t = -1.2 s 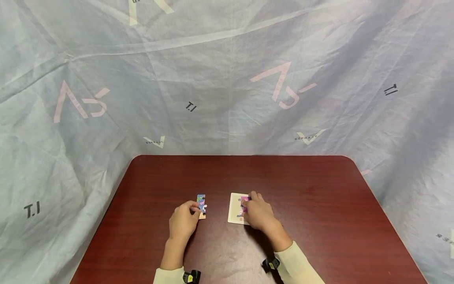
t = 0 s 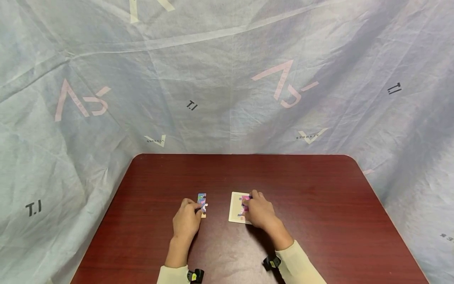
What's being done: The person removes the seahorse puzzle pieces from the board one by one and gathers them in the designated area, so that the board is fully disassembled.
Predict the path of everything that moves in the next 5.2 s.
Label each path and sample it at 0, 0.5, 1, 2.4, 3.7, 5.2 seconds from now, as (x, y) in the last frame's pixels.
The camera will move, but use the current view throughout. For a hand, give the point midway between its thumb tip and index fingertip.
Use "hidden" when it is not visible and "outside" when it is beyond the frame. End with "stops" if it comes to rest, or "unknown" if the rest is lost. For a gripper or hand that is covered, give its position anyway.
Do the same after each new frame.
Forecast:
left hand: (204, 209) (204, 209) (204, 208) (206, 206) (244, 221) (245, 218)

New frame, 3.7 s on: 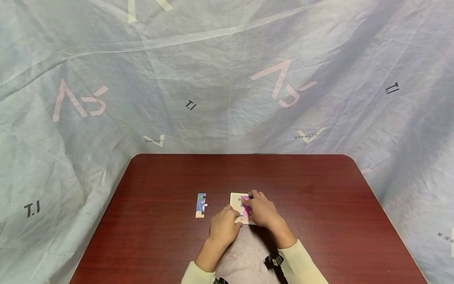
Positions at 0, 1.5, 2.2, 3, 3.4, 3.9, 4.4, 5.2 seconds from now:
light pink edge puzzle piece: (245, 219) (245, 218) (243, 216) (239, 217) (235, 217) (230, 216) (221, 215) (208, 211)
left hand: (243, 221) (244, 218) (242, 218) (239, 217) (237, 216) (230, 213) (221, 211) (208, 207)

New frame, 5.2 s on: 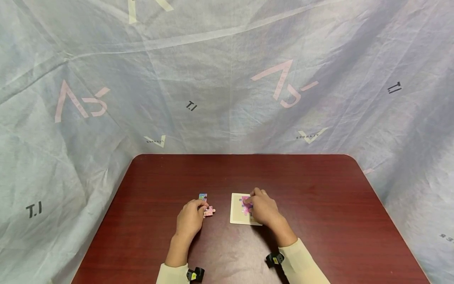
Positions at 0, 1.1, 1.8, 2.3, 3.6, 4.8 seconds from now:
left hand: (209, 207) (203, 212) (205, 213) (207, 212) (211, 213) (227, 216)

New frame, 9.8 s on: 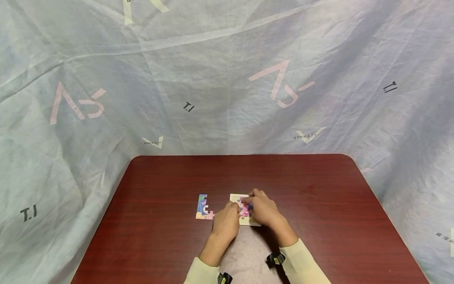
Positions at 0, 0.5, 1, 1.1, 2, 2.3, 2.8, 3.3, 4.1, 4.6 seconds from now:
bright pink center puzzle piece: (244, 211) (242, 211) (238, 210) (237, 210) (230, 209) (229, 209) (226, 210) (219, 208) (211, 207) (210, 206)
left hand: (242, 214) (240, 215) (236, 213) (235, 213) (228, 212) (227, 212) (225, 213) (217, 212) (209, 211) (208, 210)

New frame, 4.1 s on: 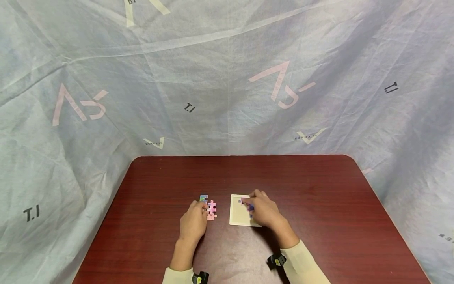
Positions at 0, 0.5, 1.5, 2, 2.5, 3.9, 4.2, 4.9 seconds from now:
left hand: (209, 211) (209, 210) (210, 210) (219, 210) (235, 212) (242, 214) stops

